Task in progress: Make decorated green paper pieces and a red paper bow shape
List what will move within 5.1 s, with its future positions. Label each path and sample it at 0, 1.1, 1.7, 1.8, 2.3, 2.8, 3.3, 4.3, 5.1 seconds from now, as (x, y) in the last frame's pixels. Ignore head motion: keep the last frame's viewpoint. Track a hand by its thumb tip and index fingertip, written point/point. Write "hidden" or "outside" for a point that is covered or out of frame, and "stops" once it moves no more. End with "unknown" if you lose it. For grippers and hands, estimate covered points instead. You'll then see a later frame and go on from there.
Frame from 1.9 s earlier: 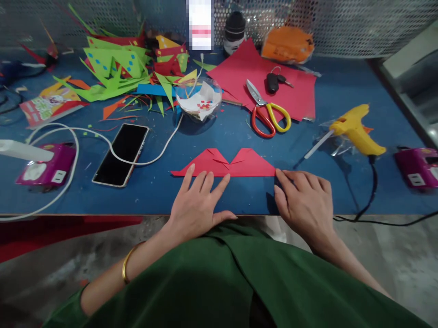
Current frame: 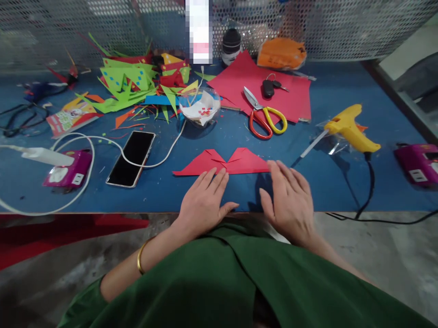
folded red paper bow shape: (226, 164) (226, 149) stops
left hand: (238, 203)/(228, 174) (235, 184)/(228, 158) (200, 179)/(192, 157) (196, 179)/(185, 156) (235, 185)/(230, 161) (230, 182)/(225, 159) (197, 177)/(182, 154) (228, 189)/(224, 162) (211, 160)/(213, 162)
right hand: (258, 189)/(264, 165) (237, 176)/(243, 155) (260, 168)/(269, 151) (260, 168)/(269, 151) (260, 166)/(267, 148) (242, 173)/(248, 153) (266, 169)/(272, 151) (242, 170)/(245, 153) (249, 159)/(245, 154)

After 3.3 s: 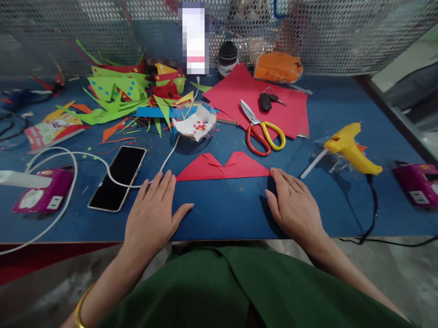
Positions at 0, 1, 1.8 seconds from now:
left hand: (192, 202)/(176, 174) (226, 213)/(221, 181) (208, 181)/(209, 181)
right hand: (266, 190)/(271, 170) (240, 192)/(244, 173) (248, 180)/(244, 174)

